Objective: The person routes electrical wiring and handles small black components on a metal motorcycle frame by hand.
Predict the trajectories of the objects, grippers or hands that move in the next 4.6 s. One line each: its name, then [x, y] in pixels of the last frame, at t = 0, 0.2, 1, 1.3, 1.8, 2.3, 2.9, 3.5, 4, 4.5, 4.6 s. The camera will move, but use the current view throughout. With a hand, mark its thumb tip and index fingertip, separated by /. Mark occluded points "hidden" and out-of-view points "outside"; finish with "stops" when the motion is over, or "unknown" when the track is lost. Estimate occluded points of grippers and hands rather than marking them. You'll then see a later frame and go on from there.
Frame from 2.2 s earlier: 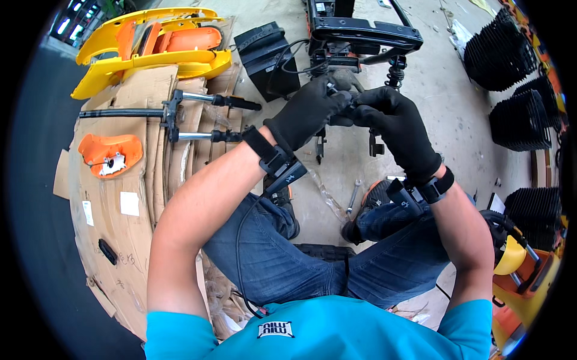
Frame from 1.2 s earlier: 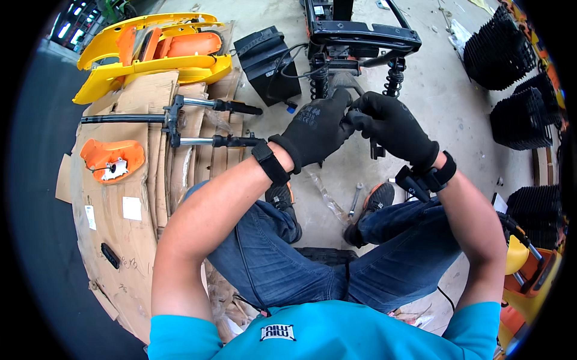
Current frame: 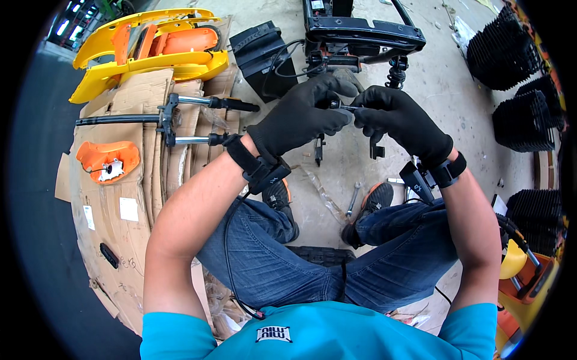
small dark metal bolt: [344, 107] [350, 108] [350, 119] [350, 118] [348, 116] [346, 114] [349, 118] [344, 119] [347, 115] [347, 112] [350, 110]
left hand: [347, 118]/[352, 101] [346, 120]/[355, 101] [337, 119]/[350, 112] [342, 118]/[347, 111] [345, 120]/[344, 106] [338, 117]/[337, 115] [339, 122]/[337, 118] [337, 125]/[333, 123] [337, 117]/[332, 114] [335, 116]/[335, 106] [334, 116]/[334, 106]
right hand: [360, 113]/[357, 114] [364, 113]/[357, 108] [361, 111]/[357, 119] [358, 112]/[356, 121] [355, 111]/[356, 118] [355, 109]/[352, 117] [355, 106]/[356, 133] [351, 115]/[354, 129] [355, 107]/[353, 130] [360, 115]/[355, 113] [363, 114]/[357, 112]

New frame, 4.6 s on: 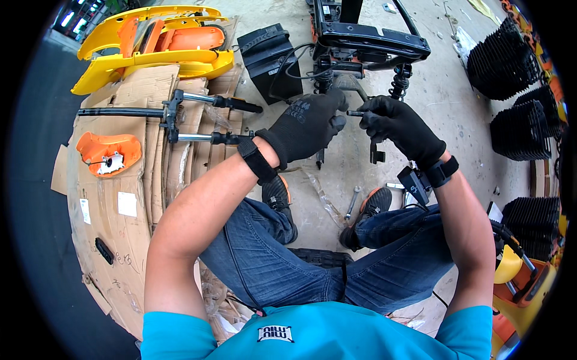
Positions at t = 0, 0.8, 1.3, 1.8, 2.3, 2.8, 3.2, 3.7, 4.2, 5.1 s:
small dark metal bolt: [355, 113] [362, 126] [353, 110] [354, 112] [353, 115] [353, 114] [352, 115] [350, 117] [353, 115] [354, 112]
left hand: [340, 118]/[341, 109] [337, 98]/[332, 110] [341, 106]/[345, 118] [348, 112]/[349, 116] [349, 113]/[347, 123] [349, 114]/[349, 120] [347, 119]/[351, 115] [343, 123]/[349, 115] [346, 119]/[352, 116] [344, 108]/[346, 110]
right hand: [367, 117]/[362, 116] [368, 114]/[361, 109] [367, 102]/[360, 97] [365, 108]/[360, 100] [365, 112]/[361, 105] [364, 113]/[363, 108] [363, 112]/[365, 109] [363, 112]/[364, 110] [367, 111]/[365, 108] [365, 116]/[362, 107]

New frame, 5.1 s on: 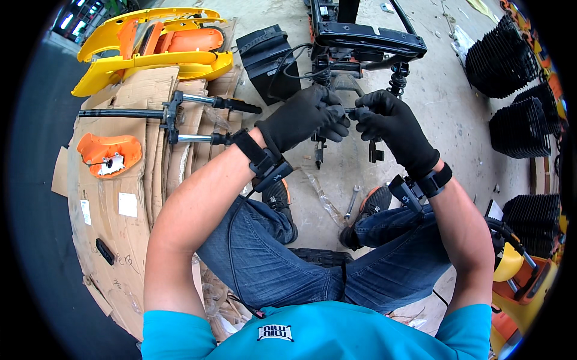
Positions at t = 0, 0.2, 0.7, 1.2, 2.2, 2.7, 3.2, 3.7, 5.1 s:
small dark metal bolt: [352, 111] [350, 112] [351, 116] [349, 119] [349, 115] [345, 121] [351, 117] [346, 115] [336, 120]
left hand: [341, 107]/[344, 109] [340, 107]/[343, 109] [341, 107]/[345, 112] [343, 111]/[345, 119] [345, 113]/[339, 123] [343, 120]/[341, 125] [347, 113]/[343, 119] [344, 116]/[342, 118] [337, 129]/[338, 124]
right hand: [362, 114]/[359, 106] [359, 116]/[357, 108] [350, 126]/[357, 117] [343, 132]/[356, 121] [343, 127]/[349, 109] [352, 121]/[353, 119] [351, 121]/[357, 121] [349, 120]/[353, 118] [345, 126]/[345, 128]

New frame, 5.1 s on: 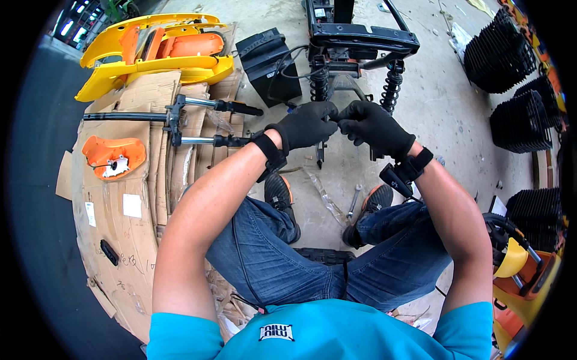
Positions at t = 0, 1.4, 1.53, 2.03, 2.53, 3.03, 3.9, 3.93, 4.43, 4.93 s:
black coil-spring shock absorber: [318, 81] [319, 100] [316, 104] [319, 109] [316, 119] [316, 119] [317, 111] stops
left hand: [335, 127]/[336, 123] [306, 137]/[305, 135] [307, 136]/[306, 134] [309, 141]/[311, 138] [309, 137]/[311, 135] [310, 134]/[314, 132] [321, 135]/[316, 139] stops
right hand: [343, 124]/[343, 126] [311, 123]/[314, 121] [312, 121]/[315, 122] [318, 123]/[319, 123] [317, 122]/[316, 122] [317, 122]/[315, 121] [317, 122]/[316, 122] [316, 122]/[316, 121] [325, 122]/[322, 117] [336, 149]/[331, 154]

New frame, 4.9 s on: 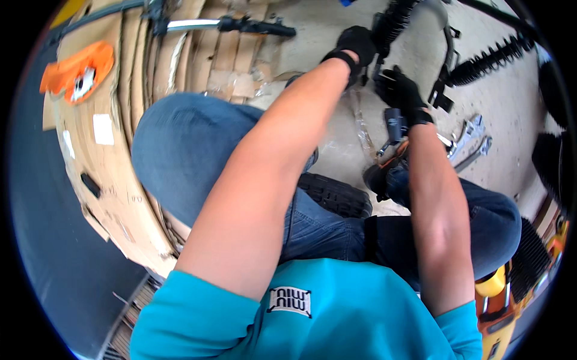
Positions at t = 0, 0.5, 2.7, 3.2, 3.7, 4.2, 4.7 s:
left hand: [380, 44]/[371, 44] [361, 44]/[358, 42] [369, 46]/[368, 42] [379, 48]/[374, 46] [386, 55]/[380, 49] [379, 46]/[379, 45] [379, 47]/[380, 50]
right hand: [391, 68]/[382, 71] [373, 60]/[362, 64] [362, 82]/[365, 65] [371, 88]/[376, 65] [379, 81]/[379, 69] [376, 89]/[383, 61] [381, 89]/[385, 62]

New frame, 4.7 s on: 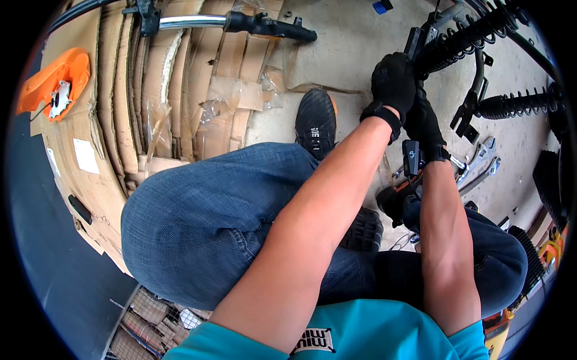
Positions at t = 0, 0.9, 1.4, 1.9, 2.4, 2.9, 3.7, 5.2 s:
black coil-spring shock absorber: [464, 40] [464, 40] [464, 40] [464, 40] [472, 38] [477, 37] [451, 59] [451, 59]
right hand: [402, 108]/[410, 80] [401, 112]/[400, 90] [404, 107]/[398, 88] [428, 89]/[424, 77] [444, 53]/[438, 41] [444, 56]/[437, 46] [421, 81]/[418, 73] [423, 70]/[416, 67]

